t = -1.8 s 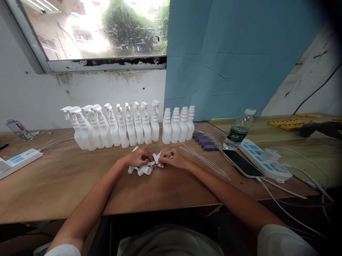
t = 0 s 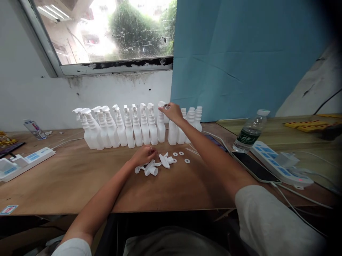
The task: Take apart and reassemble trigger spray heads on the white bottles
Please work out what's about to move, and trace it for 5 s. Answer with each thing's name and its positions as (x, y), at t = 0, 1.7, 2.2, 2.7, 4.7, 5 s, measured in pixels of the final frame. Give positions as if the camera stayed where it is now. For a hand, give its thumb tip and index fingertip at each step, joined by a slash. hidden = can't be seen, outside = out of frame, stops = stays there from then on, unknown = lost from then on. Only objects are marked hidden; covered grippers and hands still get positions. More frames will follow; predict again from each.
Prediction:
white plastic bottle: (161, 130) (166, 142) (170, 144) (166, 135) (213, 135) (212, 135)
white trigger spray head: (161, 106) (173, 106) (191, 110) (313, 54) (204, 160) (196, 142)
small screwdriver: (167, 106) (189, 110) (208, 107) (236, 102) (216, 165) (205, 149)
thin translucent dip tube: hidden hidden hidden (231, 92) hidden (221, 177)
left hand: (156, 153)/(157, 155) (170, 162)/(160, 135) (165, 163)/(163, 134) (160, 157)/(162, 128) (222, 144)/(206, 130) (202, 139)/(198, 142)
right hand: (161, 108)/(167, 110) (167, 116)/(172, 112) (180, 119)/(174, 114) (279, 79)/(270, 59) (208, 164)/(209, 158) (199, 149)/(194, 143)

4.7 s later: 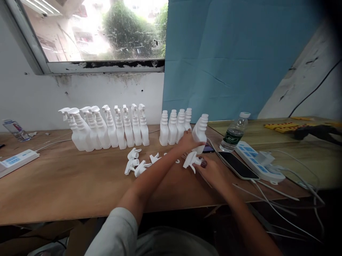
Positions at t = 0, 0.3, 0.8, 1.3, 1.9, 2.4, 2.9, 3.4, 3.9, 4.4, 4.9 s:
white trigger spray head: (191, 160) (182, 143) (160, 143) (146, 137) (142, 149) (145, 153) (146, 150) (148, 156) (143, 153) stops
small screwdriver: (203, 164) (192, 149) (176, 153) (198, 141) (172, 138) (165, 154) (165, 156) (170, 152) (164, 157) (167, 157) (179, 146)
thin translucent dip tube: hidden (205, 176) (209, 163) (210, 149) hidden hidden hidden hidden hidden hidden hidden
left hand: (208, 144)/(195, 131) (189, 140)/(186, 142) (166, 143)/(165, 144) (146, 131)/(149, 132) (144, 141)/(145, 147) (148, 144)/(147, 152) (149, 144)/(146, 150) (153, 151)/(150, 156) (146, 144)/(146, 150) stops
right hand: (196, 163)/(196, 158) (187, 149)/(182, 144) (171, 151)/(168, 156) (189, 141)/(189, 148) (177, 125)/(173, 135) (158, 154)/(157, 154) (158, 156)/(158, 158) (162, 153)/(165, 155) (157, 158)/(155, 159) (160, 155)/(152, 153) (176, 137)/(170, 147)

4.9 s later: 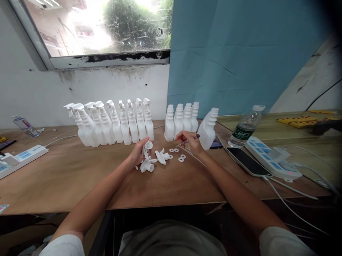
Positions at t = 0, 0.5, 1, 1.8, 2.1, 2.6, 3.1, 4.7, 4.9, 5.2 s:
white plastic bottle: (149, 128) (149, 128) (149, 128) (158, 132) (157, 136) (158, 139) (156, 141) hidden (162, 125) (162, 125)
white trigger spray head: (146, 102) (146, 102) (146, 102) (173, 97) (162, 100) (156, 106) (150, 110) (235, 77) (199, 114) (193, 125)
small screwdriver: (187, 141) (184, 143) (169, 123) (179, 103) (173, 106) (166, 109) (163, 112) (234, 109) (211, 136) (206, 143)
thin translucent dip tube: hidden hidden hidden hidden hidden hidden hidden (227, 137) (209, 162) (208, 170)
left hand: (150, 137)/(151, 144) (154, 144)/(153, 141) (154, 147)/(154, 148) (161, 150)/(148, 131) (165, 155)/(149, 130) (167, 158)/(149, 130) (163, 155)/(150, 129) unknown
right hand: (183, 131)/(177, 142) (174, 135)/(173, 146) (163, 121)/(162, 125) (162, 101)/(169, 102) (155, 107)/(166, 106) (148, 113)/(161, 114) (143, 122)/(153, 114) (235, 82)/(221, 94) (200, 115)/(205, 124) (194, 126)/(201, 134)

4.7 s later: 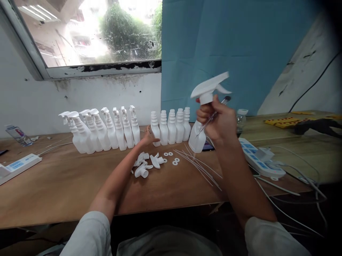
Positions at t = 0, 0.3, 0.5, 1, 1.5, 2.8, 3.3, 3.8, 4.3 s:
white trigger spray head: (210, 89) (186, 120) (183, 130) (169, 135) (156, 140) (147, 146) (148, 149) (144, 146) (144, 148)
small screwdriver: (214, 115) (199, 140) (196, 146) hidden hidden (169, 149) (170, 150) (163, 155) (175, 146)
thin translucent dip tube: (210, 141) (198, 165) (199, 172) hidden hidden hidden hidden hidden hidden
right hand: (212, 92)/(202, 102) (188, 121)/(193, 129) (184, 130)/(192, 138) unknown

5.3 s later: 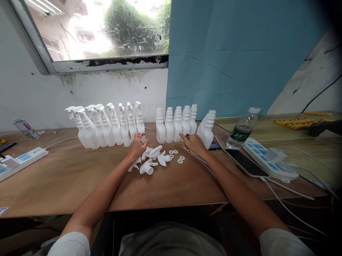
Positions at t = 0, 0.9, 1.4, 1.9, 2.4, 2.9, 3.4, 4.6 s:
white plastic bottle: (141, 126) (146, 135) (160, 149) (177, 153) (167, 150) (165, 151) (144, 134) (150, 129)
white trigger spray head: (138, 105) (142, 104) (172, 107) (198, 116) (195, 119) (194, 119) (234, 114) (189, 123)
small screwdriver: (187, 137) (187, 137) (194, 131) (196, 131) (198, 130) (201, 130) (204, 130) (194, 145)
thin translucent dip tube: hidden hidden hidden hidden hidden hidden (205, 118) (198, 161)
left hand: (148, 140)/(147, 135) (150, 116)/(147, 102) (167, 110)/(172, 103) (187, 138)/(182, 126) (172, 151)/(176, 144) (166, 150)/(172, 146) (142, 127)/(148, 125) (151, 125)/(145, 121)
right hand: (180, 134)/(187, 148) (180, 134)/(186, 146) (190, 127)/(182, 128) (197, 122)/(185, 128) (193, 124)/(189, 124) (190, 129)/(187, 126) (230, 117)/(222, 115) (190, 124)/(188, 129)

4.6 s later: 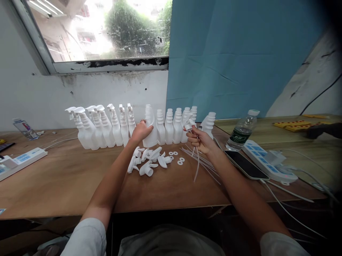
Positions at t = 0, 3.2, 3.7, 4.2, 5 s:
white trigger spray head: (189, 125) (184, 136) (185, 136) (170, 138) (156, 146)
small screwdriver: (194, 147) (192, 139) (192, 140) (187, 137) (184, 142)
thin translucent dip tube: (198, 163) (199, 167) (200, 167) (206, 172) hidden
right hand: (190, 126)/(188, 131) (186, 134)/(185, 140) (185, 135)/(185, 141) (178, 132)/(175, 144) (182, 133)/(177, 143)

